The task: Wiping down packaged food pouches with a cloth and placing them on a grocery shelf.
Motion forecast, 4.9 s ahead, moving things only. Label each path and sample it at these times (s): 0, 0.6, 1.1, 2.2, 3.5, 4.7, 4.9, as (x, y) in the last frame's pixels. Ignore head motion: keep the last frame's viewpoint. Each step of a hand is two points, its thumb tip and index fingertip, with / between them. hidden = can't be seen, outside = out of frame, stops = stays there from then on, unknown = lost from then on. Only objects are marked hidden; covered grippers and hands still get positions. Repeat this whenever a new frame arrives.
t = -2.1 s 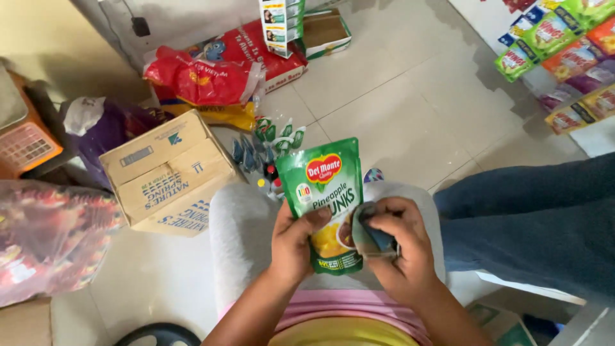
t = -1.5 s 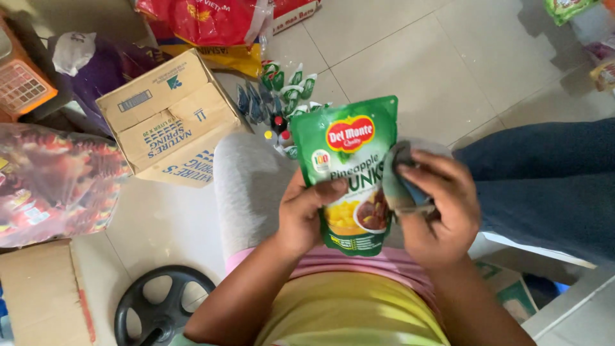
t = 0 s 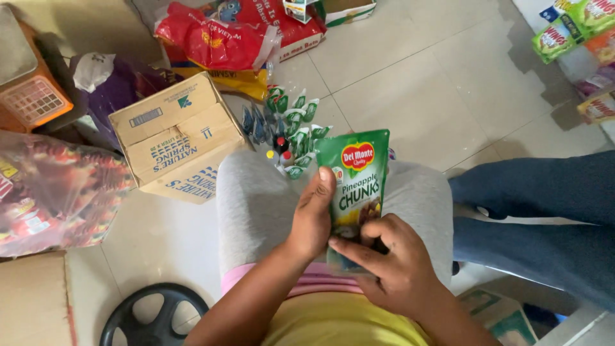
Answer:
green Del Monte pineapple chunks pouch: (356, 197) (348, 201) (364, 210) (352, 191) (342, 170) (347, 170) (361, 178)
blue-grey cloth: (352, 250) (350, 256) (360, 224) (350, 257) (383, 220) (381, 233) (378, 228)
left hand: (318, 170)/(353, 165) (314, 157)/(362, 164) (332, 171)/(372, 177) (301, 149)/(370, 161) (316, 187)/(359, 158) (308, 166)/(374, 158) (327, 179)/(386, 172)
right hand: (361, 272)/(335, 244) (360, 266)/(337, 251) (362, 242)/(352, 215) (332, 286)/(335, 268) (362, 250)/(374, 221) (365, 247)/(365, 247) (363, 241)/(360, 239)

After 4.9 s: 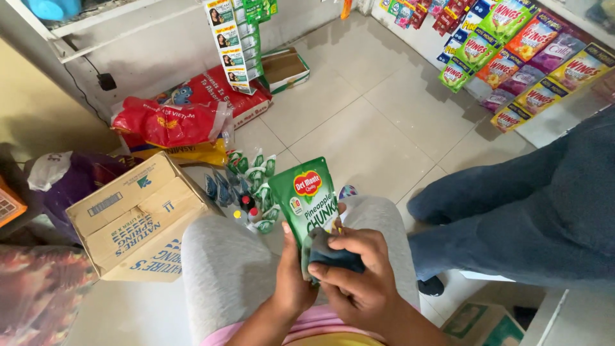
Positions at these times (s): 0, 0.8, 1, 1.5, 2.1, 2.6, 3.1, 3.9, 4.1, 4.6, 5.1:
green Del Monte pineapple chunks pouch: (310, 216) (329, 234) (307, 220) (334, 238) (318, 231) (320, 239) (342, 254) (326, 237) (322, 236) (319, 235) (349, 184)
blue-grey cloth: (330, 256) (335, 239) (312, 273) (341, 228) (315, 268) (317, 259) (348, 219) (316, 253) (320, 263) (317, 277) (363, 200)
left hand: (279, 222)/(332, 207) (299, 229)/(337, 225) (274, 211)/(330, 215) (303, 232)/(343, 231) (270, 229)/(316, 203) (279, 233)/(317, 215) (306, 246)/(343, 226) (277, 233)/(328, 217) (270, 240)/(326, 210) (283, 234)/(323, 211) (324, 176)/(351, 165)
right hand: (321, 272)/(314, 269) (325, 258)/(321, 248) (309, 294)/(302, 287) (336, 247)/(328, 237) (325, 283)/(315, 278) (319, 279)/(313, 272) (345, 240)/(344, 230) (323, 268)/(321, 261) (324, 278)/(319, 277) (325, 283)/(324, 280) (365, 214)/(363, 208)

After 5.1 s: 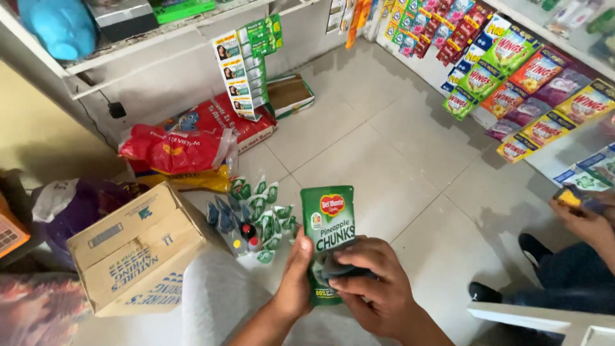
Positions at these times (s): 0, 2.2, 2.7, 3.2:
green Del Monte pineapple chunks pouch: (329, 244) hidden hidden (508, 128)
blue-grey cloth: (341, 266) hidden hidden (537, 138)

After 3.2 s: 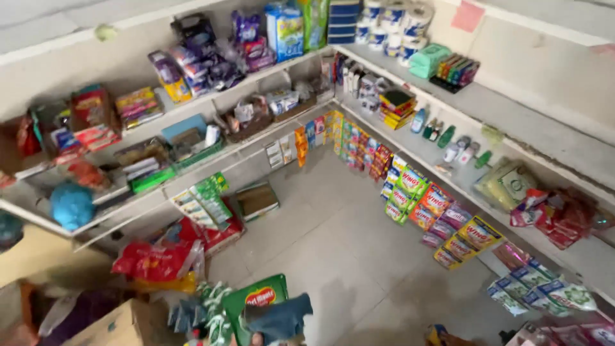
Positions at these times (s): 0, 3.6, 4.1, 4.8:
green Del Monte pineapple chunks pouch: (259, 315) outside outside (63, 332)
blue-grey cloth: (281, 320) outside outside (74, 309)
left hand: (248, 343)/(246, 323) outside outside (46, 335)/(66, 310)

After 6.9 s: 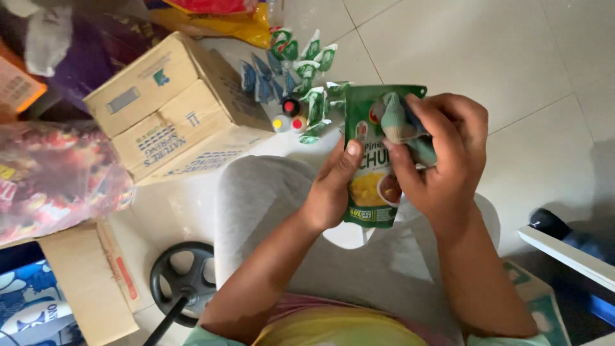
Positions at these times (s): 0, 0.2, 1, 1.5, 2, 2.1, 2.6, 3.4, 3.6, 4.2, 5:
green Del Monte pineapple chunks pouch: (379, 157) (326, 231) outside outside outside outside outside outside outside outside outside
blue-grey cloth: (406, 128) (342, 257) outside outside outside outside outside outside outside outside outside
left hand: (353, 146)/(384, 137) (290, 222)/(333, 194) (290, 345)/(333, 313) outside/(328, 324) outside/(355, 341) outside/(367, 344) outside outside outside/(352, 336) outside/(310, 325) outside/(310, 318)
right hand: (391, 146)/(412, 110) (347, 264)/(352, 241) outside outside outside outside outside outside outside outside outside

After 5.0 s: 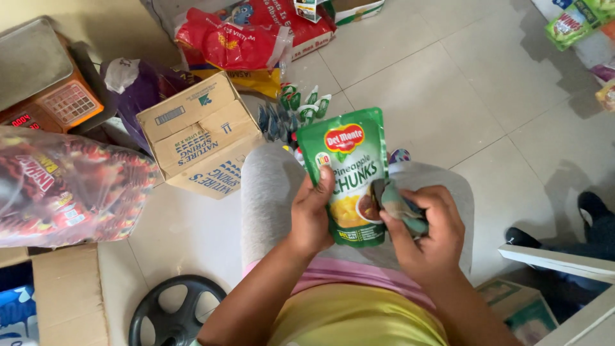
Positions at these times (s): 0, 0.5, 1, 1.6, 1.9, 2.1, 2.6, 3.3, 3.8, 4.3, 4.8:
green Del Monte pineapple chunks pouch: (350, 179) (343, 172) (377, 188) (369, 190) (362, 188) (351, 179) (346, 164) (358, 170) (356, 182) (371, 196) (378, 212)
blue-grey cloth: (399, 205) (398, 226) (359, 251) (371, 237) (359, 243) (380, 239) (371, 239) (368, 217) (367, 232) (383, 202) (412, 180)
left hand: (322, 168)/(350, 153) (318, 156)/(340, 143) (360, 169)/(378, 156) (347, 170)/(371, 159) (340, 168)/(364, 158) (327, 166)/(349, 154) (317, 159)/(347, 147) (321, 166)/(369, 162) (326, 163)/(365, 166) (338, 168)/(376, 169) (351, 175)/(383, 178)
right hand: (387, 214)/(406, 197) (388, 232)/(401, 211) (380, 255)/(360, 236) (385, 250)/(374, 221) (379, 256)/(364, 229) (386, 258)/(374, 228) (376, 250)/(373, 221) (370, 231)/(370, 202) (375, 246)/(371, 213) (393, 213)/(392, 185) (407, 185)/(414, 164)

